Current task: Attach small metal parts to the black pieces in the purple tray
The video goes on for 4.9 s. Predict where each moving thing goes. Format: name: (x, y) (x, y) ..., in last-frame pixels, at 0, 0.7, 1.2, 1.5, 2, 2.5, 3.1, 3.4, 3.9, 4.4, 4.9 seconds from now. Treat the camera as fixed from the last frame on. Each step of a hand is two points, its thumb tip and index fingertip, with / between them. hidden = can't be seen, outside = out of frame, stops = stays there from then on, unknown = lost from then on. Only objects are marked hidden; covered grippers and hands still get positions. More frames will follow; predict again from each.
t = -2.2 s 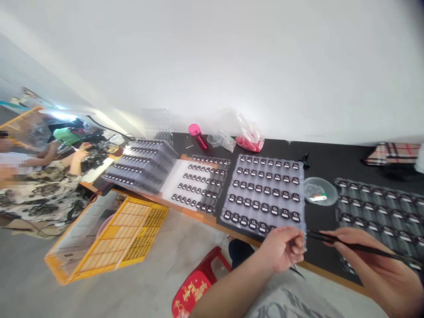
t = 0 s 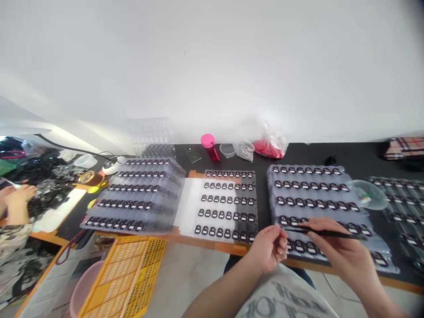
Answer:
black tweezers: (325, 232) (347, 236) (387, 240) outside outside outside outside outside outside outside outside
clear plastic sticker strip: (281, 228) (296, 230) (318, 233) (364, 240) (402, 247) (418, 250) (420, 252) (415, 252) outside outside outside
left hand: (278, 224)/(283, 235) (293, 224)/(297, 238) (321, 231)/(324, 244) (365, 244)/(366, 255) (409, 252)/(410, 263) (420, 246)/(423, 261) outside (422, 255)/outside outside outside outside
right hand: (313, 234)/(313, 229) (333, 241)/(333, 232) (371, 244)/(372, 237) outside outside outside outside outside outside outside outside

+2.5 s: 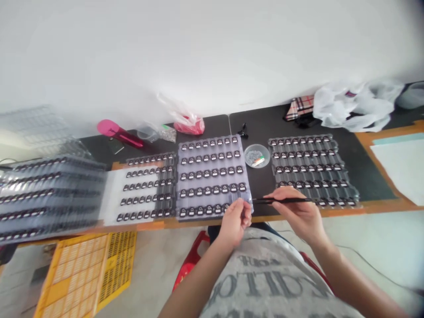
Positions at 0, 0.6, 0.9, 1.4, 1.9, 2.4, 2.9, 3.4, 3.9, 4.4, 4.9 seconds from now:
black tweezers: (282, 201) (278, 209) (271, 221) (276, 223) (278, 223) (277, 225) (281, 226) (284, 222) (285, 215) (281, 217) (275, 214)
clear plastic sticker strip: (244, 201) (242, 203) (240, 204) (245, 209) (247, 213) (246, 220) (248, 221) (249, 215) (250, 211) (250, 215) (248, 217)
left hand: (242, 199)/(248, 209) (241, 204)/(248, 211) (239, 205)/(246, 211) (243, 208)/(248, 213) (244, 212)/(249, 217) (243, 216)/(248, 222) (240, 214)/(250, 217) (246, 214)/(250, 214) (248, 213)/(251, 211) (249, 217)/(252, 215) (246, 219)/(250, 218)
right hand: (276, 206)/(276, 201) (268, 214)/(266, 212) (262, 223)/(255, 223) (268, 224)/(261, 224) (270, 226)/(265, 227) (269, 230)/(264, 231) (271, 229)/(267, 230) (274, 227)/(271, 226) (275, 220)/(275, 218) (272, 221)/(271, 219) (271, 216)/(271, 212)

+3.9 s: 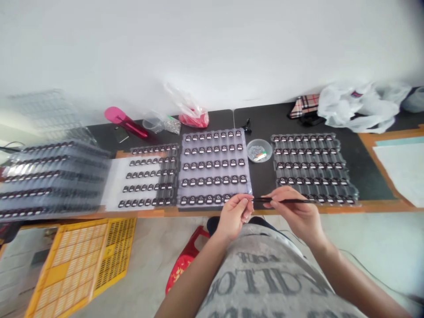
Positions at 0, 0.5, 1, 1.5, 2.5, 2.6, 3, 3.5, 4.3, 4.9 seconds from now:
black tweezers: (285, 201) (281, 203) (275, 203) (271, 194) (267, 190) (266, 190) (263, 190) (259, 190) (260, 191) (263, 203)
clear plastic sticker strip: (250, 198) (250, 203) (248, 206) (245, 202) (246, 202) (246, 202) (246, 202) (246, 203) (247, 200) (240, 202)
left hand: (248, 199)/(252, 198) (249, 204)/(252, 203) (246, 207)/(250, 207) (245, 206)/(248, 202) (245, 207)/(248, 199) (245, 207)/(248, 199) (246, 208)/(248, 200) (246, 209)/(249, 201) (248, 209)/(249, 197) (221, 194)/(246, 197)
right hand: (275, 206)/(275, 203) (272, 207)/(271, 204) (270, 205)/(271, 201) (264, 196)/(265, 194) (263, 192)/(265, 189) (262, 191)/(265, 189) (258, 191)/(261, 189) (253, 192)/(256, 190) (255, 195)/(256, 193) (256, 208)/(257, 205)

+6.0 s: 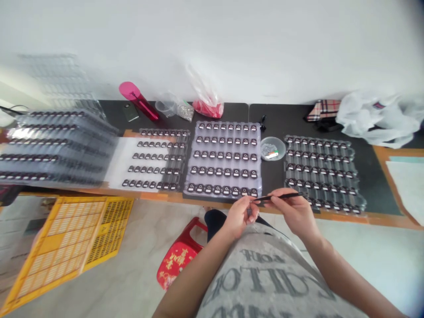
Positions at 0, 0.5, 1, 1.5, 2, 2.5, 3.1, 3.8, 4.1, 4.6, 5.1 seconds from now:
black tweezers: (277, 197) (280, 198) (282, 212) (284, 205) (285, 204) (289, 201) (291, 200) (293, 201) (290, 202) (288, 202) (283, 199)
right hand: (275, 200)/(276, 195) (277, 201)/(278, 197) (274, 214)/(269, 214) (278, 208)/(276, 206) (274, 208)/(271, 206) (277, 206)/(274, 205) (278, 205)/(275, 204) (280, 206)/(278, 204) (278, 207)/(276, 205) (277, 207)/(276, 205) (275, 204)/(275, 202)

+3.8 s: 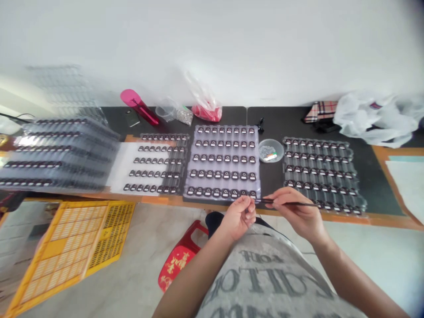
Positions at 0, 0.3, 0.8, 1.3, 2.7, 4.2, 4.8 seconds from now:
black tweezers: (286, 203) (285, 204) (284, 204) (280, 201) (272, 196) (272, 182) (266, 186)
clear plastic sticker strip: (252, 200) (252, 200) (251, 202) (250, 203) (250, 204) (246, 191) (246, 195)
left hand: (249, 199)/(251, 201) (250, 200)/(250, 203) (248, 201)/(249, 205) (248, 202)/(250, 206) (245, 200)/(251, 207) (247, 203)/(250, 204) (246, 207)/(247, 209)
right hand: (277, 208)/(275, 206) (275, 209)/(273, 208) (275, 209)/(273, 207) (273, 206)/(272, 205) (270, 197)/(272, 194) (269, 176)/(267, 176) (274, 154)/(270, 153)

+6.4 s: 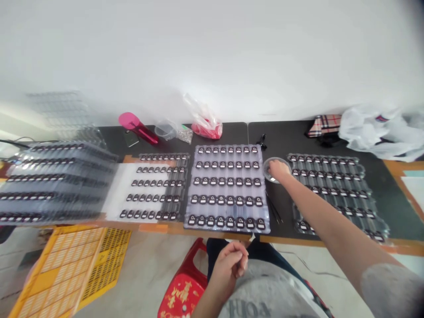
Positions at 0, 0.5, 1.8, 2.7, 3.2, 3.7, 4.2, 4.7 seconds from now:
clear plastic sticker strip: (246, 236) (247, 239) (249, 248) (248, 249) (249, 251) stops
left hand: (242, 253)/(244, 255) (245, 258)/(246, 259) (250, 264)/(253, 264) (249, 266)/(251, 266) (249, 268)/(252, 268) (248, 270)/(251, 269) stops
right hand: (270, 169)/(270, 166) (274, 168)/(274, 166) (263, 222)/(260, 226) (268, 217)/(269, 216) (263, 223)/(263, 223) (257, 221)/(256, 223) stops

